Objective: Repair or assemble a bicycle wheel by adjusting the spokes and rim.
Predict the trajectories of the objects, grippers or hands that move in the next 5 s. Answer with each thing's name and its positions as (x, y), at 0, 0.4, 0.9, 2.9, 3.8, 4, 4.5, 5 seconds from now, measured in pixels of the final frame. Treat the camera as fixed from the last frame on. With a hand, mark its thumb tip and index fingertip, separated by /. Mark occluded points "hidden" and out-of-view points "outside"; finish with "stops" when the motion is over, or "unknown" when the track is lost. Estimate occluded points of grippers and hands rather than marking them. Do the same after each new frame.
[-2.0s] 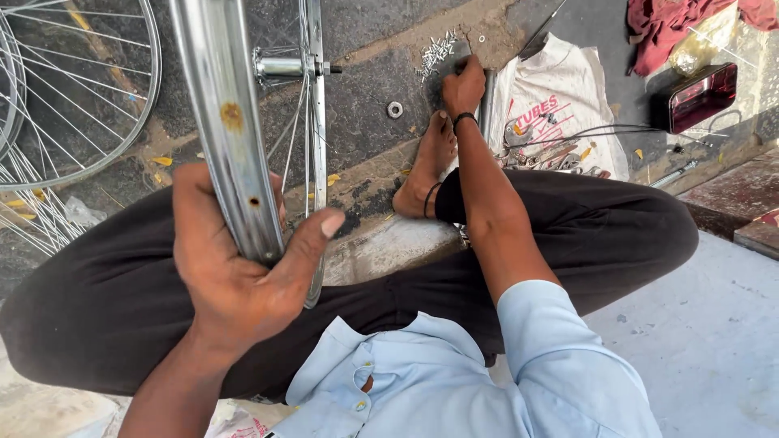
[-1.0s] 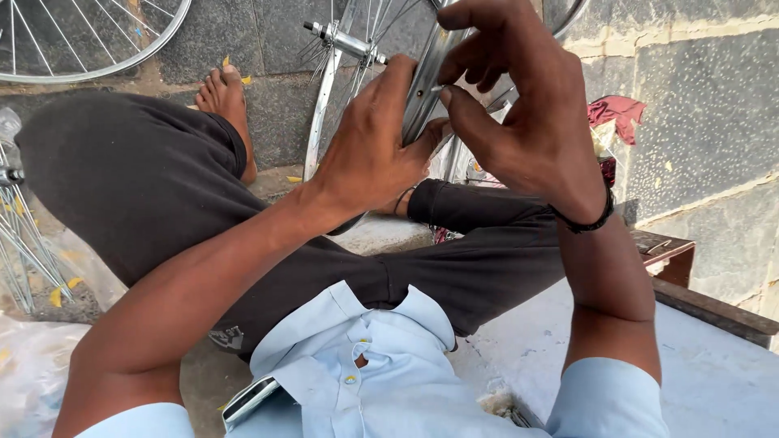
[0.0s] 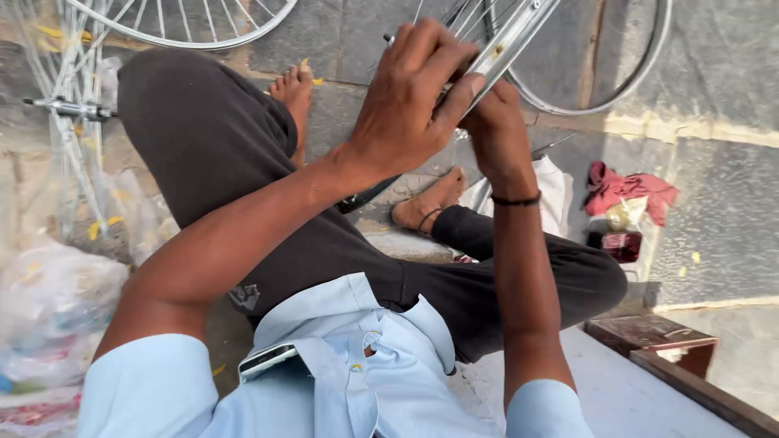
partly laced silver bicycle wheel: (450, 73) (427, 81) (406, 99) (454, 49) (461, 19) (456, 15) (466, 17) (456, 35)
left hand: (468, 80)/(456, 59) (413, 84)/(413, 51) (367, 72)/(360, 42) (452, 100)/(428, 65) (470, 113)/(445, 62) (466, 115)/(442, 61) (478, 121)/(455, 57) (489, 118)/(470, 65)
right hand: (475, 82)/(460, 78) (413, 99)/(391, 67) (371, 82)/(340, 50) unknown

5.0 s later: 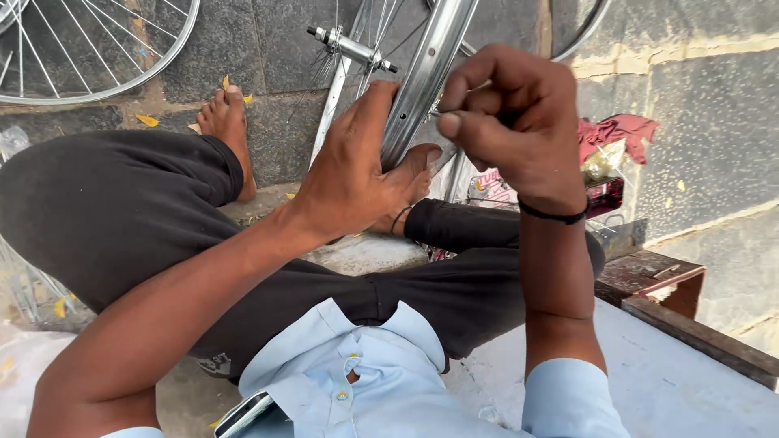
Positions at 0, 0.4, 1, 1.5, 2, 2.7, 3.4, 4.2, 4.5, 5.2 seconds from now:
partly laced silver bicycle wheel: (389, 73) (347, 91) (345, 83) (387, 75) (333, 112) (335, 120) (289, 112) (295, 106) (292, 103) (304, 111)
small silver spoke nipple: (433, 116) (401, 122) (401, 117) hidden hidden hidden hidden hidden hidden hidden
left hand: (437, 158)/(409, 104) (434, 160)/(407, 113) (424, 151)/(406, 108) (401, 105)/(391, 51) (283, 124)/(287, 87) (255, 135)/(278, 129) (188, 107)/(207, 104) (214, 111)/(233, 110) (169, 99)/(199, 101) (202, 127)/(219, 118)
right hand: (469, 110)/(477, 108) (416, 126)/(416, 112) (410, 124)/(412, 112) (415, 98)/(392, 76) (295, 119)/(263, 71) (300, 105)/(249, 103) (253, 99)/(240, 93) (245, 97)/(238, 94) (253, 96)/(240, 92) (265, 105)/(251, 99)

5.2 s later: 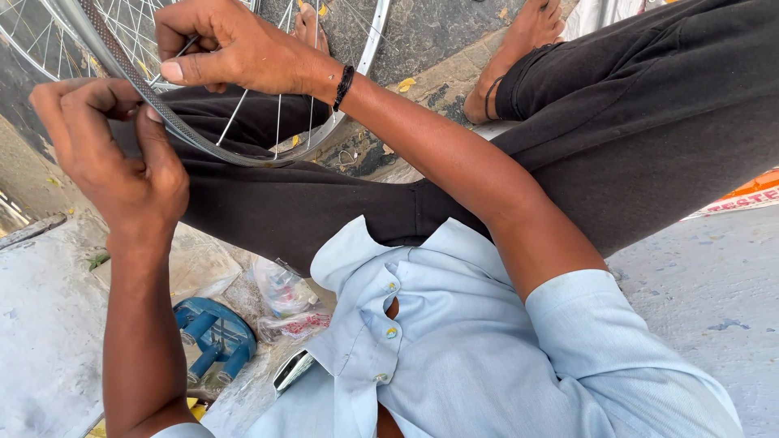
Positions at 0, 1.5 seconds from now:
right hand: (162, 80)/(184, 74) (157, 58)/(167, 58)

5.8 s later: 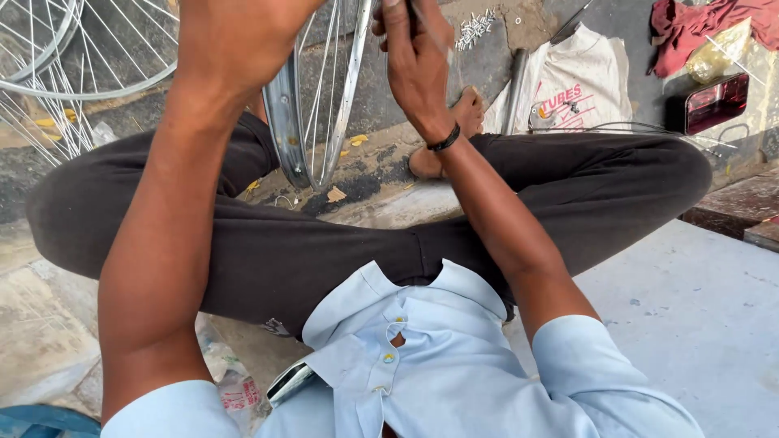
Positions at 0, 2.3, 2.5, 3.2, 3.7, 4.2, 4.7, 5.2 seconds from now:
partly laced silver bicycle wheel: (314, 73) (323, 42) outside outside (358, 19) (327, 63) (307, 63) (309, 86)
left hand: outside/(296, 19) (370, 17)/(351, 4) outside outside (424, 67)/(379, 14) (428, 72)/(396, 27) outside (319, 12)/(336, 31)

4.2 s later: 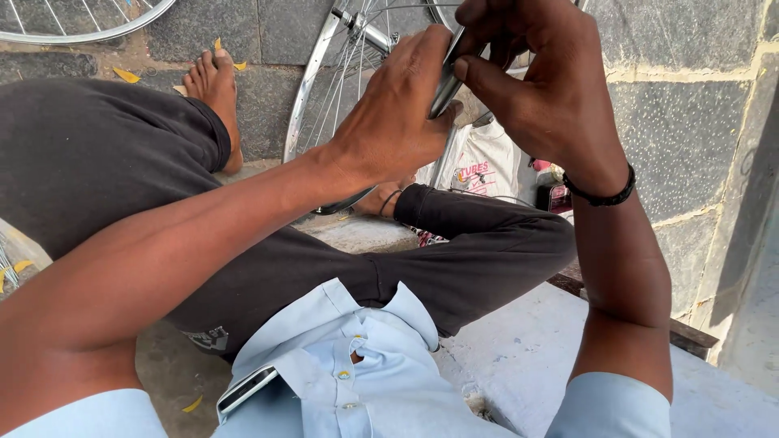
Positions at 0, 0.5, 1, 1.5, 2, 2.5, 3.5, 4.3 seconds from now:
partly laced silver bicycle wheel: (383, 73) (356, 67) (362, 87) (374, 98) (360, 90) (371, 92) outside outside
left hand: (452, 106)/(445, 65) (438, 26)/(414, 20) (422, 33)/(411, 51) (380, 39)/(369, 14) (356, 32)/(353, 11) (338, 49)/(346, 15) (434, 60)/outside (449, 50)/outside
right hand: (462, 64)/(471, 24) (458, 34)/(449, 22) (402, 38)/(378, 54) (358, 55)/(328, 46) (364, 50)/(343, 80) (395, 59)/(362, 83) unknown

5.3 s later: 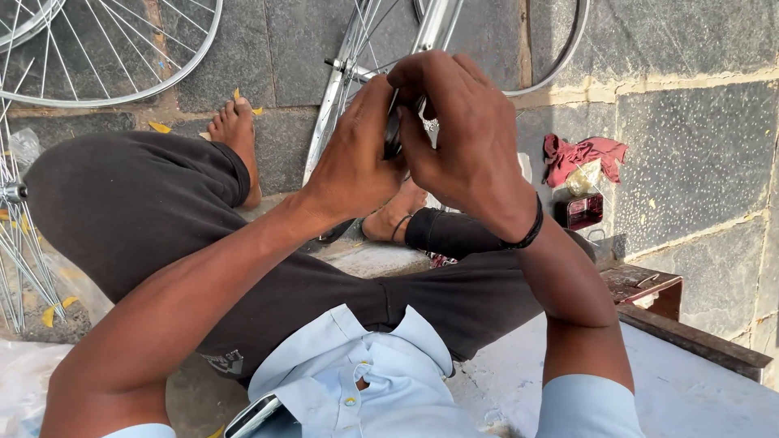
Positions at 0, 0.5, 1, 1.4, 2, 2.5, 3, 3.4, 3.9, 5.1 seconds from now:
partly laced silver bicycle wheel: (383, 79) (372, 83) (285, 68) (300, 45) (357, 94) (368, 110) (367, 109) (363, 102) (390, 99) (373, 90)
left hand: (408, 142)/(409, 87) (345, 88)/(351, 105) (243, 119)/(250, 146) (283, 72)/(276, 93) (314, 75)/(303, 37) (328, 76)/(322, 39) (325, 78)/(327, 40) (343, 113)/(324, 111) (434, 116)/(405, 48) (437, 104)/(417, 54)

